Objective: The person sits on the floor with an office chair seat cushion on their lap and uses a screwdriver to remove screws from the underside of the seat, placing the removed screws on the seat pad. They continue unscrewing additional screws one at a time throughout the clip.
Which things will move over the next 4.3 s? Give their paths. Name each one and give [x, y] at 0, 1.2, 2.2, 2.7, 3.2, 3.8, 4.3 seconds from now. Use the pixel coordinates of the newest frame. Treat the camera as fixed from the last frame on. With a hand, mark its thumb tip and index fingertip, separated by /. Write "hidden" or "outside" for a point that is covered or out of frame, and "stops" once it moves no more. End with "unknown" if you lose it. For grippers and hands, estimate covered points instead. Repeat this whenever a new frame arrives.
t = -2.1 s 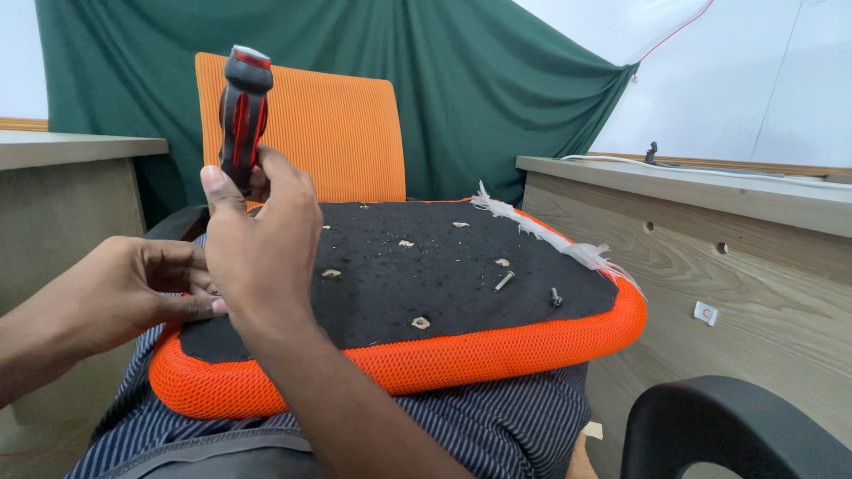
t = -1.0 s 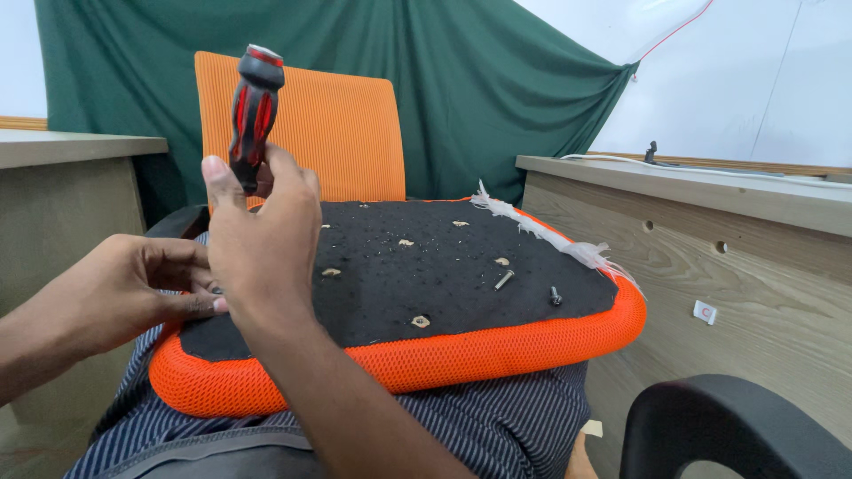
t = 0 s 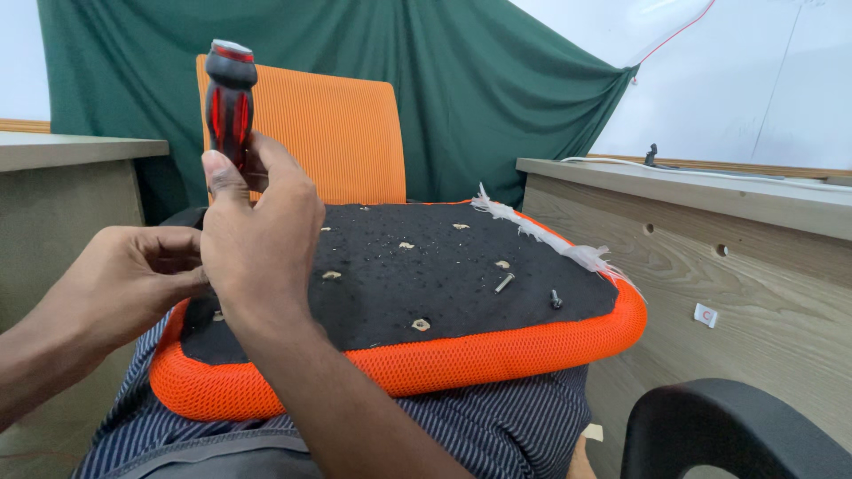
red and black screwdriver: [230, 160] [230, 180] [250, 178] [418, 177] [484, 183] [468, 173] [539, 208]
black screw with washer: hidden hidden hidden [256, 290] [372, 266] [219, 331] [219, 331]
left hand: [221, 269]/[226, 269] [206, 261]/[217, 247] [232, 304]/[243, 275] [256, 300]/[264, 278] [369, 279]/[364, 261] [316, 267]/[324, 256] [222, 269]/[205, 269]
right hand: [213, 157]/[215, 154] [201, 135]/[207, 157] [206, 146]/[232, 159] [397, 148]/[401, 162] [472, 145]/[468, 165] [461, 141]/[455, 155] [509, 196]/[522, 208]

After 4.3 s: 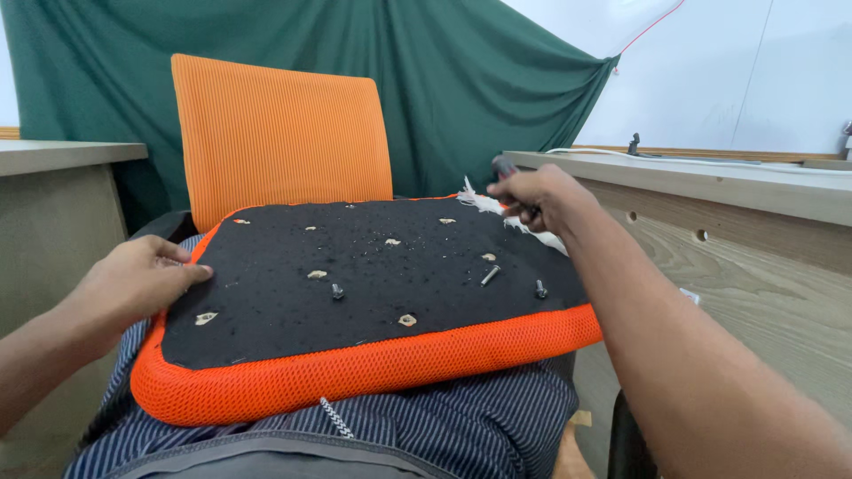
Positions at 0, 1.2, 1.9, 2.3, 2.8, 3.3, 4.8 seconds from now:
red and black screwdriver: [522, 202] [631, 245] [575, 247] [601, 239] [570, 177] [433, 132] [390, 188]
orange and black seat cushion: [381, 291] [358, 304] [360, 310] [368, 310] stops
left hand: [204, 275]/[186, 276] [141, 259]/[137, 295] [182, 245]/[177, 273] [139, 236]/[141, 265] [172, 225]/[150, 234] [311, 242]/[304, 239] [330, 238]/[330, 245]
right hand: [492, 191]/[505, 202] [573, 260]/[617, 253] [531, 238]/[556, 244] [543, 243]/[560, 251] [526, 189]/[539, 195] [406, 115]/[410, 125] [368, 195]/[374, 202]

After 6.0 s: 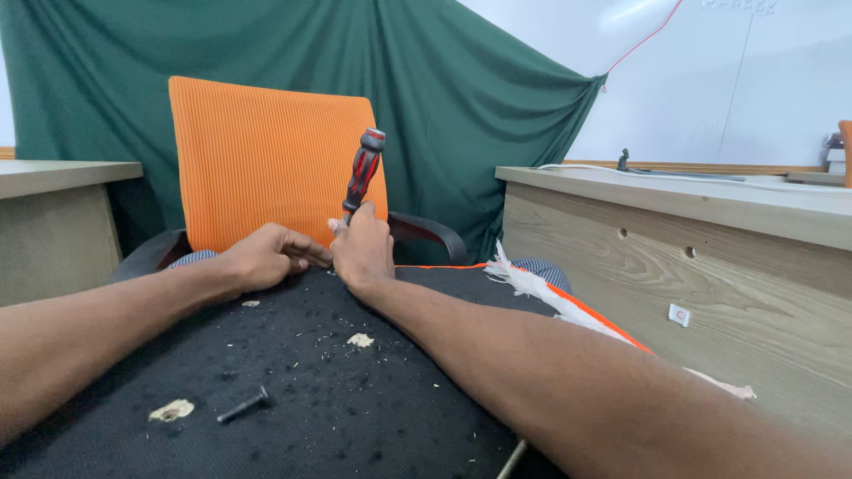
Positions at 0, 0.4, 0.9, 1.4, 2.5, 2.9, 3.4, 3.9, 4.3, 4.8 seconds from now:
red and black screwdriver: [351, 204] [347, 204] [351, 204] [347, 201] [341, 192] [346, 190] [345, 190] [344, 187] [341, 189] [350, 195]
left hand: [306, 265]/[333, 260] [318, 268]/[333, 260] [305, 268]/[335, 260] [319, 268]/[339, 262] [343, 251]/[338, 248] [342, 254]/[341, 251] [344, 253]/[340, 253] [332, 255]/[341, 257] [343, 245]/[344, 249] [349, 256]/[333, 260]
right hand: [336, 220]/[356, 222] [327, 225]/[351, 225] [329, 222]/[355, 225] [327, 225]/[354, 225] [325, 184]/[348, 195] [333, 187]/[350, 191] [329, 185]/[349, 193] [338, 191]/[347, 193] [334, 191]/[340, 195] [336, 160]/[352, 180]

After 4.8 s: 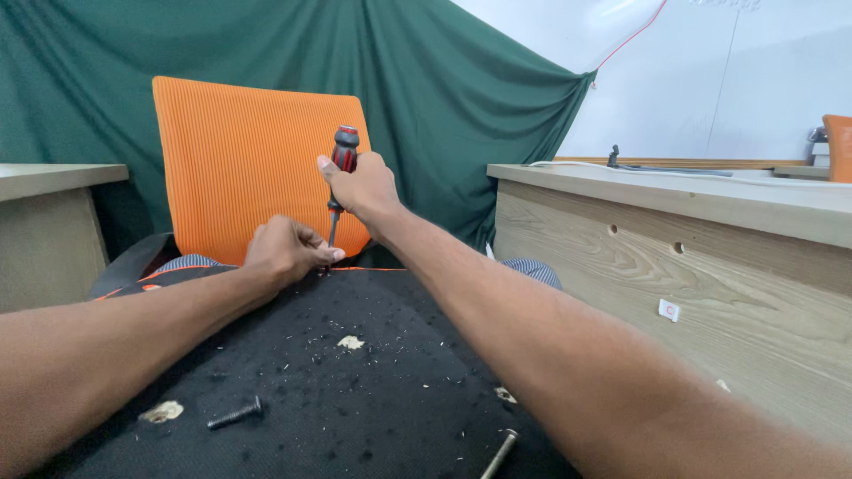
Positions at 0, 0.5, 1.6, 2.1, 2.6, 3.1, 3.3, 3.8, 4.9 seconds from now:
left hand: [337, 258]/[321, 263] [332, 250]/[327, 252] [332, 248]/[331, 246] [331, 244]/[334, 246] [332, 249]/[327, 249] [332, 253]/[317, 254] [333, 243]/[336, 244] [333, 249]/[325, 249] [333, 242]/[334, 235]
right hand: [322, 161]/[339, 182] [327, 154]/[336, 171] [314, 161]/[332, 175] [324, 172]/[332, 173] [328, 178]/[332, 188] [316, 183]/[331, 187] [335, 179]/[340, 180] [332, 179]/[346, 180] [343, 178]/[347, 173]

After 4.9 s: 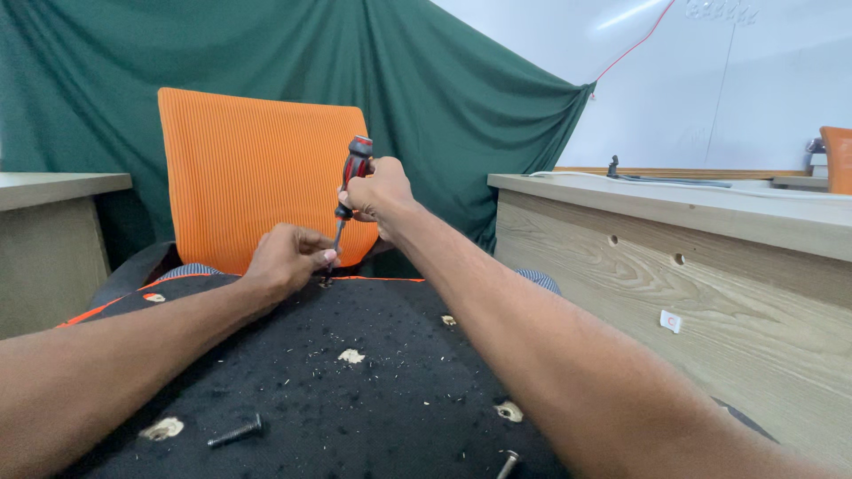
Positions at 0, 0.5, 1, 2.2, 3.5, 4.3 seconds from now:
left hand: [333, 255]/[334, 247] [334, 258]/[327, 252] [336, 261]/[325, 260] [331, 284]/[317, 279] stops
right hand: [343, 191]/[347, 186] [321, 201]/[346, 201] [313, 207]/[335, 208] [341, 188]/[350, 192] [343, 174]/[354, 179] [344, 160]/[356, 170]

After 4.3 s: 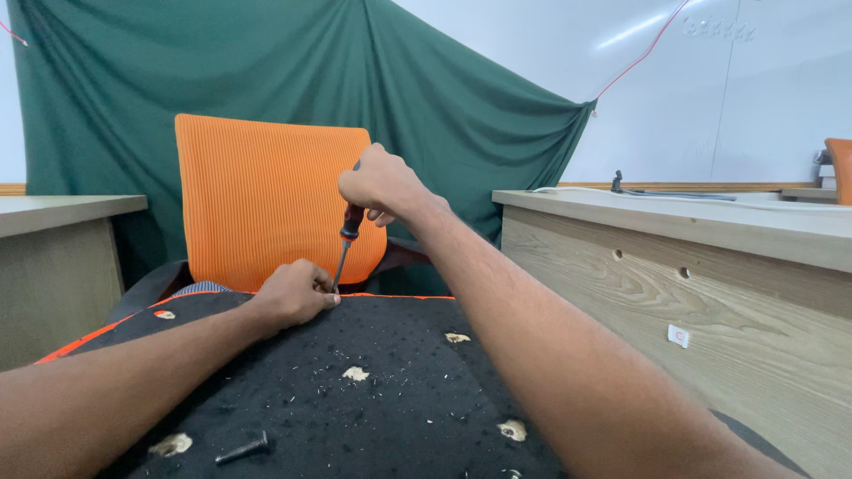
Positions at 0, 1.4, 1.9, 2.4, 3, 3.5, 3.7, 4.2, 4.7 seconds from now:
right hand: [353, 181]/[365, 191] [343, 181]/[374, 204] [355, 189]/[371, 204] [351, 187]/[358, 200] [348, 179]/[360, 198] [338, 183]/[340, 189] [342, 189]/[372, 195] [346, 189]/[368, 204] [343, 190]/[358, 196]

